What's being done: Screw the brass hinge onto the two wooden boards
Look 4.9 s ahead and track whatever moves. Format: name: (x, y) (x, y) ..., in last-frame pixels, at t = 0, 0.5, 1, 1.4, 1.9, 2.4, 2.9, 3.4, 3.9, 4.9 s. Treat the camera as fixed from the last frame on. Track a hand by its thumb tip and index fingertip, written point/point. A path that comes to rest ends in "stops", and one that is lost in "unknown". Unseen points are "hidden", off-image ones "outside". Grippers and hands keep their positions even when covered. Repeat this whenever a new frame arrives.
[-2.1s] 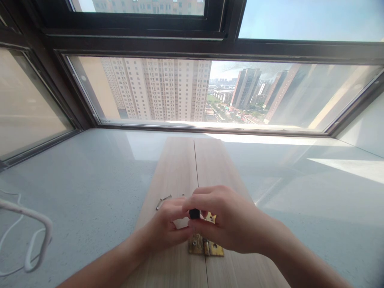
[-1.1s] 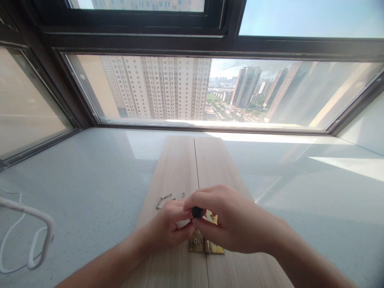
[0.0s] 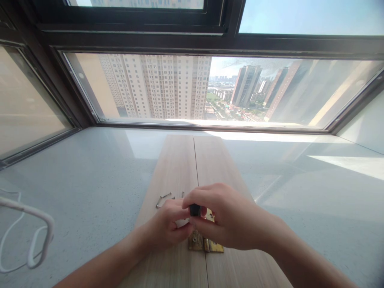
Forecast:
stubby black-handled screwdriver: (195, 211) (195, 212) (196, 213) (196, 213) (201, 207) (203, 193) (242, 181) (242, 181) (244, 178) (244, 178)
metal screw: hidden hidden hidden hidden (184, 243) (188, 239) (187, 238) (187, 242) (184, 244) (181, 230)
left hand: (192, 224)/(201, 229) (192, 224)/(199, 228) (194, 224)/(200, 230) (197, 226)/(200, 230) (189, 220)/(193, 222) (183, 248)/(181, 249) (180, 239)/(181, 244) (178, 243)/(179, 247) (171, 245)/(172, 247) (170, 234)/(175, 235)
right hand: (196, 221)/(187, 220) (196, 223)/(186, 219) (194, 222)/(192, 220) (197, 222)/(194, 222) (197, 216)/(198, 213) (196, 198)/(198, 194) (244, 173)/(243, 175) (243, 172)/(241, 174) (248, 171)/(244, 171) (247, 170)/(243, 168)

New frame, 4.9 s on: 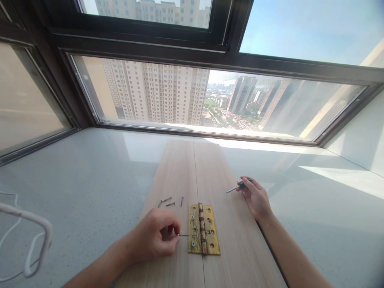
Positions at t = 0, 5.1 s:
stubby black-handled screwdriver: (241, 186) (253, 197)

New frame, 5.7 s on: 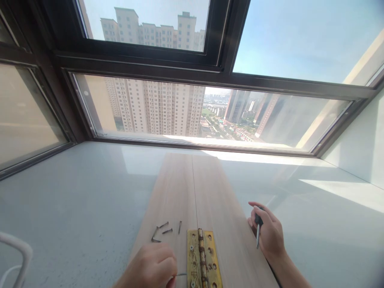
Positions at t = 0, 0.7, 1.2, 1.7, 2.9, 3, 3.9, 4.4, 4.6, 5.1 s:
stubby black-handled screwdriver: (259, 223) (264, 232) (258, 223) (268, 237) (260, 232) (259, 231) (212, 219) (195, 236) (193, 238) (194, 249)
metal screw: (181, 274) (180, 271) (177, 260) hidden hidden hidden hidden hidden hidden hidden
left hand: (170, 270)/(171, 284) (167, 268)/(169, 277) (169, 263)/(174, 269) (167, 261)/(174, 266) (193, 263)/(202, 272) (193, 263)/(203, 270) (194, 267)/(196, 267) (192, 266)/(192, 266) (193, 267)/(192, 266) (191, 265)/(195, 264)
right hand: (255, 204)/(251, 204) (260, 211)/(255, 209) (256, 206)/(251, 206) (265, 216)/(260, 214) (255, 213)/(252, 211) (255, 213)/(252, 210) (203, 211)/(200, 204) (186, 239)/(183, 230) (185, 242)/(180, 234) (185, 259)/(183, 254)

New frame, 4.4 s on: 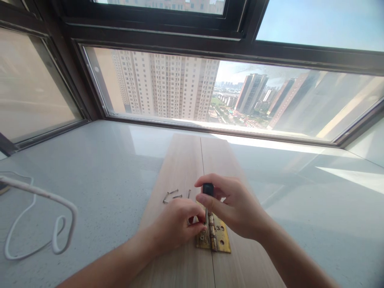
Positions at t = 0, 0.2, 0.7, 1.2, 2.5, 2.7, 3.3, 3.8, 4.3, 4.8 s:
stubby black-handled screwdriver: (208, 196) (205, 199) (206, 206) (210, 217) (207, 212) (209, 211) (209, 217) (210, 216) stops
left hand: (201, 226)/(202, 226) (202, 227)/(202, 226) (201, 225)/(204, 224) (198, 224)/(203, 230) (201, 222)/(204, 227) (200, 222)/(199, 230) (199, 224)/(204, 234) (200, 224)/(200, 233) stops
right hand: (199, 197)/(195, 191) (197, 200)/(193, 195) (198, 213)/(196, 209) (200, 221)/(197, 217) (206, 216)/(207, 220) (201, 217)/(208, 215) (204, 222)/(208, 222) (204, 220)/(210, 219) (202, 213)/(211, 218) (199, 215)/(208, 218)

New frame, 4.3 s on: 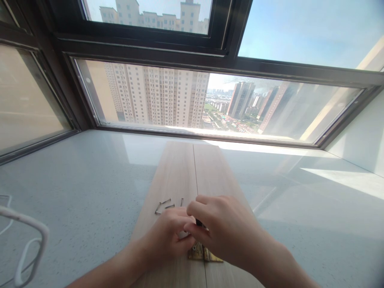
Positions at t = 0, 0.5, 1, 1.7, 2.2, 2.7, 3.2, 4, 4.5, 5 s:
left hand: (191, 235)/(190, 242) (189, 239)/(190, 245) (192, 234)/(191, 240) (192, 232)/(190, 238) (191, 231)/(190, 240) (192, 232)/(189, 242) (192, 232)/(190, 239) (193, 233)/(195, 241) stops
right hand: (192, 222)/(200, 226) (189, 224)/(198, 226) (199, 222)/(200, 225) (198, 223)/(207, 226) (198, 228)/(196, 226) (201, 230)/(200, 229) (199, 226)/(200, 226) (200, 228)/(198, 230) (200, 224)/(195, 228) (200, 228)/(193, 228)

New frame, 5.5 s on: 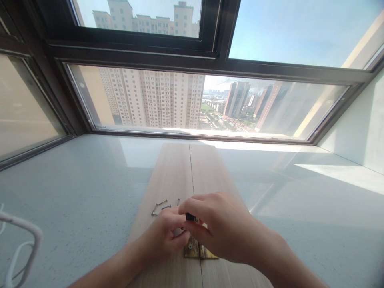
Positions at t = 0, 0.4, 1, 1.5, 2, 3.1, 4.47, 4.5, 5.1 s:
right hand: (191, 223)/(184, 224) (186, 231)/(185, 227) (188, 225)/(183, 226) (188, 230)/(180, 229) (190, 228)/(181, 226) (190, 223)/(180, 221) (188, 224)/(186, 220) stops

